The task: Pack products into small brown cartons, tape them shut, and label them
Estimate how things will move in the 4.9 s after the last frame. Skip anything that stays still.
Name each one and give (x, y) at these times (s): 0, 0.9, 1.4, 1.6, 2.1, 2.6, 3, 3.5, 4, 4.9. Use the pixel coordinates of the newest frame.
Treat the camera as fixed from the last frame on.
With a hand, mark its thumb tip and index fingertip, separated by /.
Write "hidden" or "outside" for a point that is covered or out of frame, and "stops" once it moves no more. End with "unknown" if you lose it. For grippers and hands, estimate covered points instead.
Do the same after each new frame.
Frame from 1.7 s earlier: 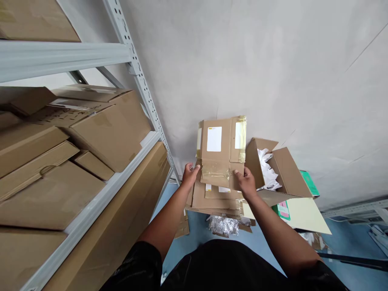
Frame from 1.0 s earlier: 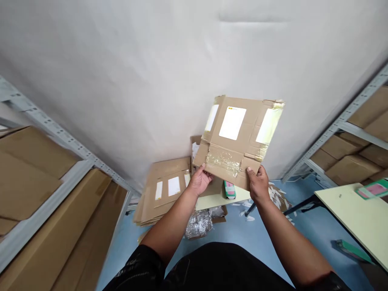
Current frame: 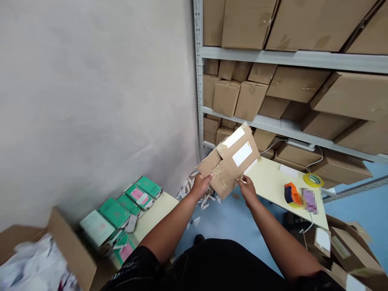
small brown carton: (229, 159) (276, 158) (270, 156) (265, 155) (265, 157) (265, 158) (265, 157) (263, 158) (261, 162) (264, 161)
left hand: (214, 173)/(214, 168) (257, 160)/(255, 159) (258, 148)/(256, 148) (255, 152)/(254, 148) (252, 157)/(253, 158) (250, 150)/(251, 147) (253, 148)/(255, 148) (251, 154)/(253, 153) stops
right hand: (237, 178)/(241, 176) (301, 154)/(294, 156) (284, 156)/(284, 155) (274, 160)/(279, 160) (276, 158)/(285, 157) (283, 161)/(283, 162) (280, 164)/(280, 168) (276, 165)/(276, 168) (273, 164)/(275, 167) (287, 192)/(290, 189)

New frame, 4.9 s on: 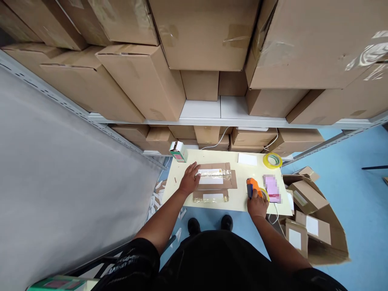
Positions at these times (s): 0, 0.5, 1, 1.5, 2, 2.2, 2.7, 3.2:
small brown carton: (213, 182) (215, 184) (205, 190) (203, 193) (203, 193) (203, 193) (208, 191) (209, 190)
orange and blue tape dispenser: (256, 191) (256, 177) (210, 175) (206, 177) (203, 180) (204, 180) (204, 180) (209, 178)
left hand: (199, 174)/(201, 166) (201, 176)/(205, 171) (196, 170)/(202, 171) (193, 172)/(195, 175) (181, 176)/(185, 178) (182, 178)/(185, 180) (193, 183)/(193, 174) (204, 189)/(200, 168)
right hand: (251, 198)/(254, 190) (260, 179)/(261, 175) (213, 171)/(218, 170) (207, 175)/(212, 173) (204, 178)/(208, 176) (205, 179)/(209, 176) (204, 178)/(208, 175) (206, 177)/(211, 174)

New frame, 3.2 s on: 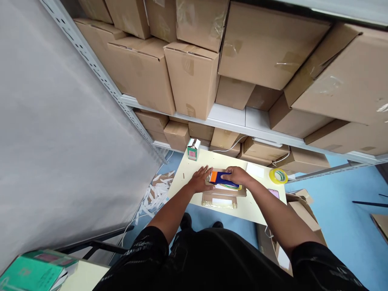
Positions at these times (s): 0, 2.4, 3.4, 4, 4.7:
small brown carton: (222, 190) (229, 187) (228, 186) (229, 175) (225, 183)
orange and blue tape dispenser: (224, 179) (262, 195) (254, 185) (261, 189) (261, 189)
left hand: (214, 189)/(212, 168) (214, 186)/(211, 168) (211, 177)/(210, 176) (205, 181)/(208, 169) (206, 171)/(208, 176)
right hand: (220, 177)/(224, 176) (255, 184)/(261, 189) (250, 185)/(249, 186) (243, 192)/(243, 182) (243, 185)/(241, 182)

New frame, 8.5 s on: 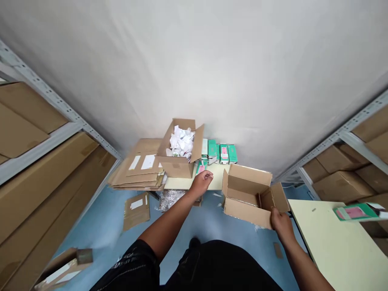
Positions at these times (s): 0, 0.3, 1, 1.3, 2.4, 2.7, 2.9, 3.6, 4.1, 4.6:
small brown carton: (250, 196) (230, 186) (220, 175) (219, 174) (219, 173) (224, 168) (228, 168) (303, 213) outside (383, 260)
crumpled white paper wad: hidden hidden hidden (181, 144) (219, 164) (214, 171) (217, 166) (286, 197) (369, 241) (366, 239)
left hand: (213, 176)/(213, 176) (192, 156)/(192, 153) unknown
right hand: (268, 205)/(265, 215) (250, 194)/(249, 204) (238, 175)/(239, 184) (237, 174)/(238, 183) (236, 175)/(237, 184) (243, 176)/(242, 184) (248, 179)/(247, 187) (318, 241)/(304, 249) outside outside

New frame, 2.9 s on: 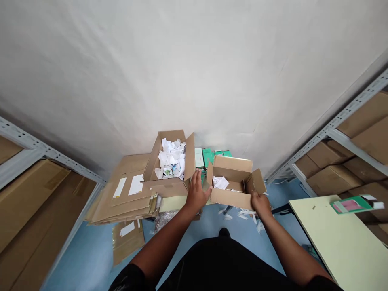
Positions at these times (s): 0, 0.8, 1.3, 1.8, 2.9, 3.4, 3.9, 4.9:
small brown carton: (232, 184) (317, 223) outside outside outside outside outside (379, 241)
green and white product box: (355, 205) (355, 205) (355, 205) (355, 205) (357, 190) (375, 181) outside (371, 240)
crumpled white paper wad: (221, 183) (297, 208) (379, 239) (373, 236) outside outside hidden hidden
left hand: (209, 186)/(202, 170) (284, 202)/(283, 201) (354, 225)/(350, 227) (351, 220)/(349, 217) (360, 180)/(360, 176) (371, 170)/(366, 167) (381, 223)/(380, 218) (354, 217)/(354, 211)
right hand: (253, 191)/(253, 198) (336, 250)/(322, 260) outside outside outside outside outside outside

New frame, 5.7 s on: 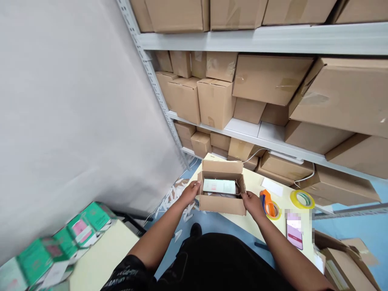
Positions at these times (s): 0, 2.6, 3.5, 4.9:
small brown carton: (221, 187) hidden outside (141, 246)
green and white product box: (219, 187) hidden outside (147, 245)
crumpled white paper wad: hidden hidden outside (126, 258)
left hand: (199, 182)/(200, 184) outside outside (109, 271)/(119, 272)

